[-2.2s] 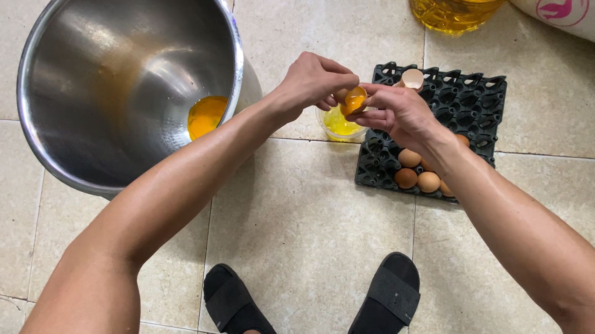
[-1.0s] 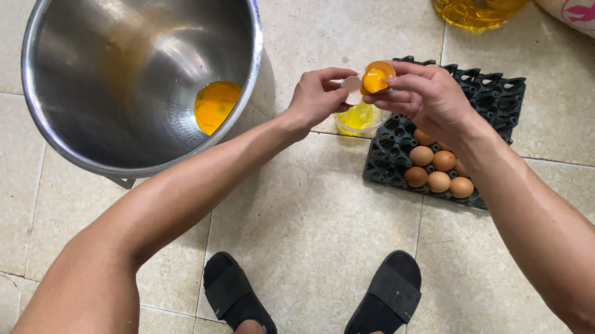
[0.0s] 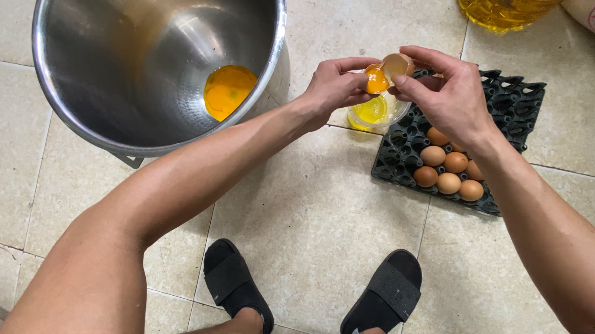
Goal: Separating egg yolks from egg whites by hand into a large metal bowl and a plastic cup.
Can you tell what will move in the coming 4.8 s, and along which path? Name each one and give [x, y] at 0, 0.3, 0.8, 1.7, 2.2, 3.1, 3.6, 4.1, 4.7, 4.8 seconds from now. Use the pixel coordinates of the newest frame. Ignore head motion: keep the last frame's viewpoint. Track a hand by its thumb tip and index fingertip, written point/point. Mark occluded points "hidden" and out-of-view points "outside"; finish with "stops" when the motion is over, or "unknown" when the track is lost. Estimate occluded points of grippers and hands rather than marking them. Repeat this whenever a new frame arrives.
smaller eggshell half: [376, 79] [378, 79] [377, 75] [367, 70] [370, 73] [379, 68] [378, 69] [378, 60] [362, 75] [363, 83]
larger eggshell half: [398, 68] [405, 65] [395, 81] [391, 79] [396, 71] [398, 57] [400, 66] [400, 67] [406, 61] [407, 57]
left hand: [367, 80]/[380, 64] [367, 80]/[381, 63] [369, 76]/[381, 60] [372, 86]/[371, 59] [370, 86]/[372, 59] [368, 80]/[379, 52] [370, 80]/[380, 51] [385, 74]/[383, 44] [366, 90]/[368, 61] [371, 100]/[369, 74]
right hand: [398, 79]/[399, 52] [400, 83]/[406, 49] [402, 86]/[391, 76] [402, 84]/[391, 73] [406, 77]/[399, 62] [395, 75]/[408, 49] [400, 78]/[402, 56] [407, 75]/[397, 59] [419, 70]/[410, 52] [422, 64]/[411, 47]

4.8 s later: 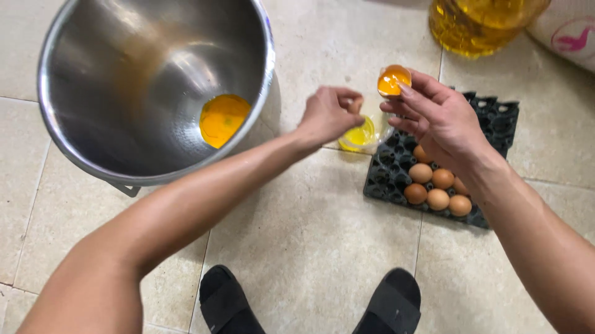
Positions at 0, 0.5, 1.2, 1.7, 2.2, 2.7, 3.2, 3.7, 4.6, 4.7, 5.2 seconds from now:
smaller eggshell half: [355, 105] [296, 110] [198, 81] [147, 66] hidden hidden hidden hidden hidden hidden hidden
larger eggshell half: [394, 82] outside [177, 23] [146, 45] outside [433, 90] stops
brown egg: [421, 154] [421, 154] [421, 154] [421, 154] [421, 154] [421, 154] [424, 149] [248, 64] [329, 56] [353, 64] [376, 93]
left hand: [363, 120]/[361, 97] [283, 126]/[301, 86] [139, 84]/[142, 81] [142, 79]/[141, 51] [199, 59]/[200, 8] [224, 26]/[230, 5] [225, 34]/[229, 14] [217, 56]/[223, 31] [323, 73]/[334, 28] [353, 77]/[362, 36] [379, 97]/[378, 76]
right hand: [408, 88]/[397, 73] outside [191, 99]/[192, 89] [161, 74]/[161, 31] [342, 29]/outside [438, 100]/[453, 89] [414, 151]/[423, 144] [254, 88]/[242, 41] [342, 73]/[344, 31] [365, 82]/[367, 41] [389, 99]/[378, 83]

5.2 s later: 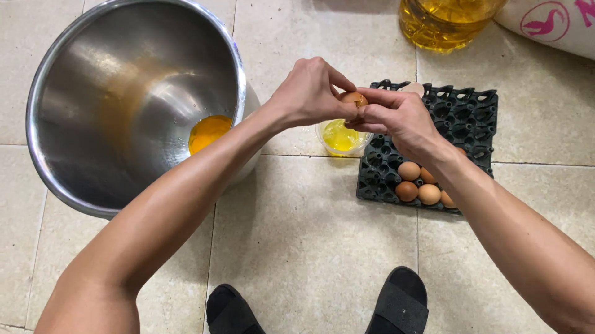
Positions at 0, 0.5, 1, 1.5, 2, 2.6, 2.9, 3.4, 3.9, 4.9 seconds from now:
brown egg: [352, 103] [351, 113] [350, 113] [352, 112] [353, 105] [352, 99] [353, 98] [367, 88] [355, 102] [357, 98]
brown eggshell half: hidden hidden hidden [332, 83] [332, 105] [340, 103] stops
left hand: [354, 107]/[351, 86] [356, 116]/[347, 101] [349, 105]/[345, 92] [341, 98]/[339, 81] [328, 109]/[333, 90] [330, 111]/[336, 91] [329, 111]/[336, 91] [328, 107]/[333, 90] [332, 107]/[334, 88] [333, 107]/[333, 88]
right hand: [364, 107]/[353, 93] [359, 115]/[348, 105] [361, 119]/[347, 100] [360, 118]/[349, 98] [363, 112]/[354, 90] [351, 110]/[346, 83] [356, 109]/[343, 87] [363, 97]/[364, 71] [359, 112]/[357, 89] [368, 106]/[361, 83]

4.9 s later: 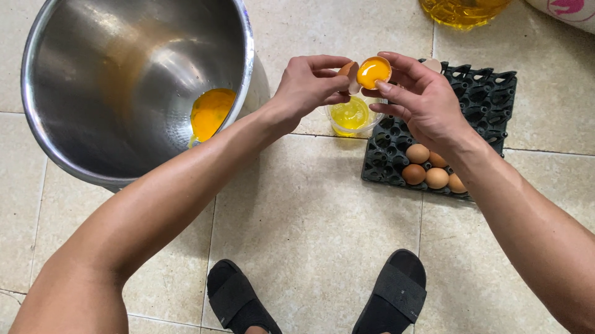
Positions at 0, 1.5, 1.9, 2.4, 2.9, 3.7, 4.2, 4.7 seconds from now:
brown egg: [374, 73] [361, 117] [360, 131] [357, 124] [353, 122] [354, 123] [353, 115] [356, 116]
brown eggshell half: [350, 77] [353, 75] [349, 69] [354, 68] [362, 70] [358, 70] [353, 66] [356, 60]
left hand: [345, 83]/[346, 62] [343, 70]/[351, 63] [341, 67]/[347, 55] [346, 77]/[351, 51] [358, 85]/[361, 49] [352, 83]/[353, 52] [347, 82]/[349, 46] [350, 77]/[356, 36]
right hand: [385, 83]/[378, 56] [368, 129]/[386, 44] [364, 137]/[368, 72] [361, 132]/[386, 59] [357, 131]/[382, 50] [350, 126]/[399, 51] [348, 121]/[409, 45] [351, 121]/[417, 45]

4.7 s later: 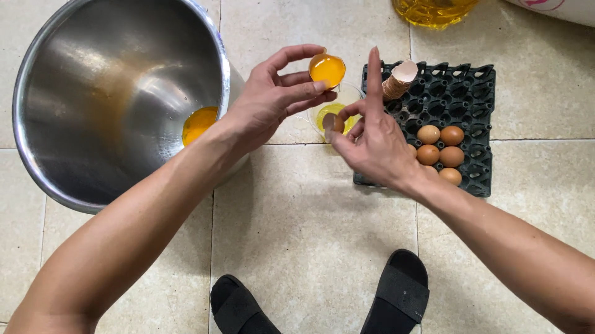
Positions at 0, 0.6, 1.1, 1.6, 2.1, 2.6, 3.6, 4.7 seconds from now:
brown egg: [333, 123] [332, 135] [339, 133] [353, 138] [353, 138] [323, 152] [404, 66] [411, 114]
brown eggshell half: [326, 71] [325, 80] [295, 44] [190, 118] [202, 91] [219, 52] [362, 68] [407, 113]
left hand: [321, 87]/[324, 49] [321, 94]/[323, 60] [276, 72]/[283, 23] [168, 122]/[174, 96] [155, 120]/[164, 116] [180, 86]/[181, 35] [351, 90]/[357, 42] [228, 70]/[230, 26]
right hand: [329, 128]/[381, 52] [329, 138]/[351, 63] [348, 138]/[360, 74] [369, 134]/[346, 91] [368, 136]/[342, 97] [337, 154]/[316, 77] [403, 90]/[396, 36] [441, 140]/[446, 128]

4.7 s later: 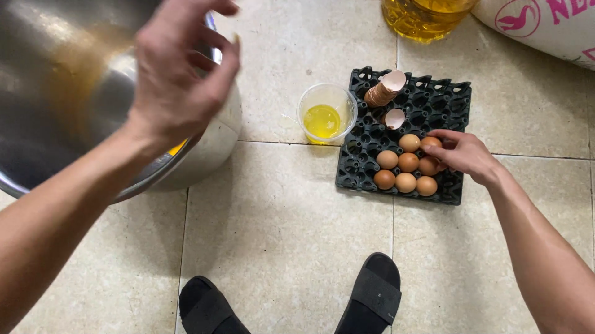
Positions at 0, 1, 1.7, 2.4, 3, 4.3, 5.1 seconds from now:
brown egg: [430, 145] [192, 46] [312, 60] [345, 95] [343, 99] [340, 106] [346, 102]
left hand: [236, 50]/[246, 6] [171, 69]/[176, 42] [306, 80]/[312, 28] [356, 112]/[352, 81] [341, 104]/[339, 87] [370, 74]/[354, 79] [328, 54]/[334, 55]
right hand: [424, 147]/[429, 136] [208, 80]/[185, 36] [322, 81]/[318, 33] [354, 102]/[342, 81] [349, 102]/[339, 91] [351, 108]/[340, 100] [355, 101]/[344, 91]

